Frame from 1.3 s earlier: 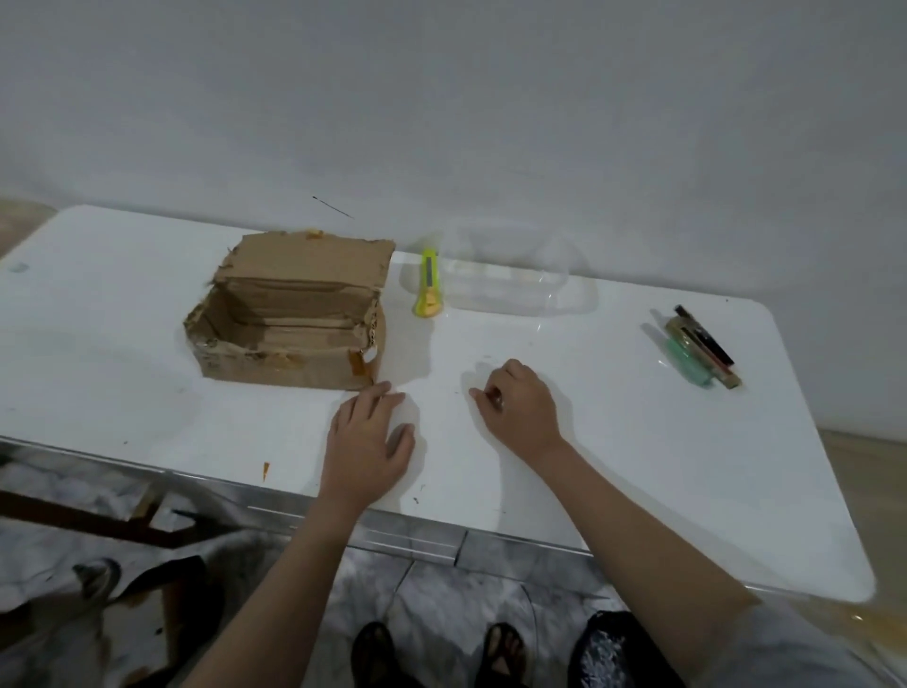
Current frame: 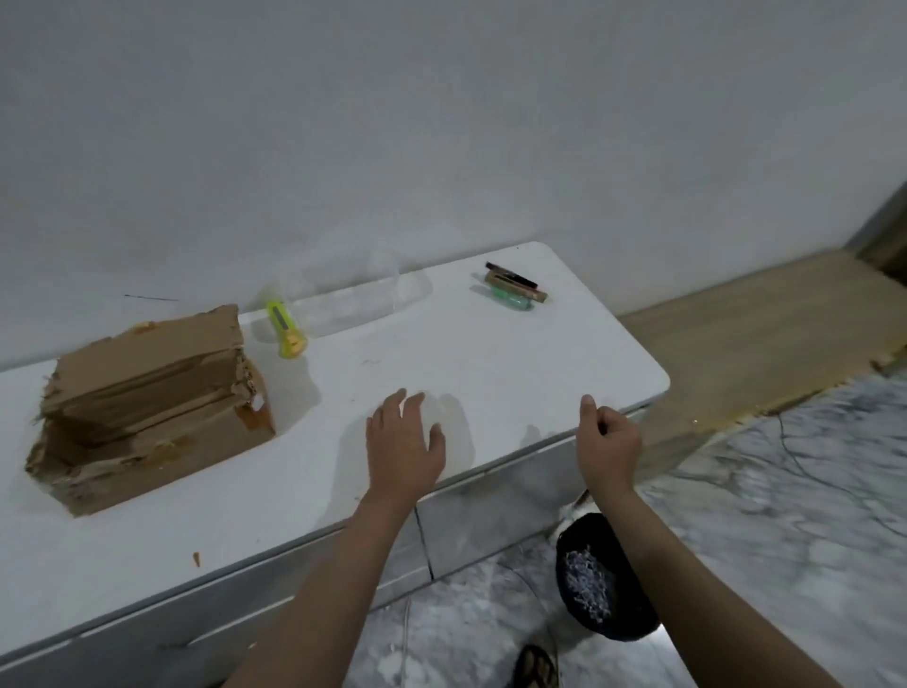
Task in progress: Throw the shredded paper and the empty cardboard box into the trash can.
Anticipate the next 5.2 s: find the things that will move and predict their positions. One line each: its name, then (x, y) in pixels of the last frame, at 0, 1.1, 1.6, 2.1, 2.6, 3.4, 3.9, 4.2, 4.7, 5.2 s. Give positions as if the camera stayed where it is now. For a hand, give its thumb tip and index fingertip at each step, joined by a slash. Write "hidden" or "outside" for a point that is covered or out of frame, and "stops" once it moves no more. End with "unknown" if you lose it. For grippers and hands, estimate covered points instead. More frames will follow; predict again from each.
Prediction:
brown cardboard box: (150, 411) (150, 411) (150, 411) (150, 411) (228, 403) (234, 411) (236, 421) (323, 424) (593, 537) (732, 590)
left hand: (435, 428)/(418, 401) (552, 401)/(533, 387) (550, 401)/(533, 384) (325, 387)/(321, 371) (50, 403)/(24, 388) (95, 403)/(66, 385) (87, 431)/(74, 394) (193, 429)/(188, 395) (500, 445)/(523, 457) (656, 513)/(682, 487)
right hand: (586, 400)/(598, 441) (705, 511)/(696, 502) (682, 462)/(683, 465) (422, 392)/(422, 362) (345, 377)/(373, 357) (210, 376)/(193, 363) (233, 394)/(212, 379) (352, 416)/(332, 391) (714, 520)/(715, 508) (851, 612)/(870, 580)

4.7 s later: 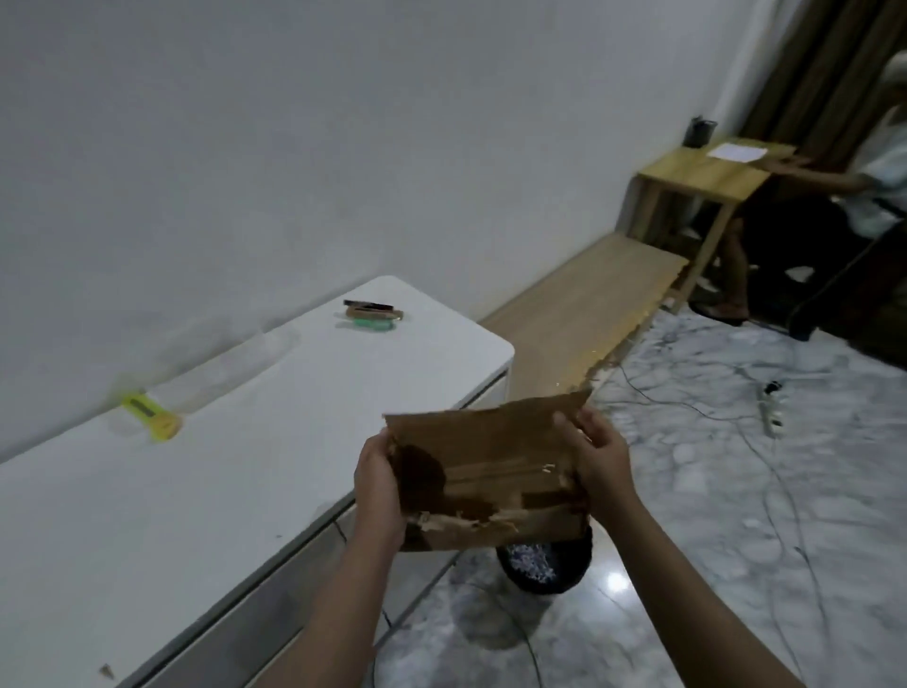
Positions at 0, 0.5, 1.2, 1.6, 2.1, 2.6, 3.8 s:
brown cardboard box: (489, 475) (601, 479) (594, 474) (585, 456) (591, 419) hidden hidden
bunch of pens and stationery: (371, 315) (371, 315) (371, 315) (371, 315) (371, 315) (371, 315) (203, 349)
left hand: (392, 425)/(416, 433) (534, 445)/(545, 420) (569, 470)/(563, 465) (566, 452)/(558, 450) (472, 368)/(474, 350) (233, 363)/(166, 373) (218, 356)/(142, 368)
right hand: (549, 413)/(554, 411) (662, 452)/(670, 431) (610, 455)/(638, 448) (599, 429)/(605, 424) (500, 324)/(493, 315) (375, 329)/(366, 301) (225, 353)/(187, 343)

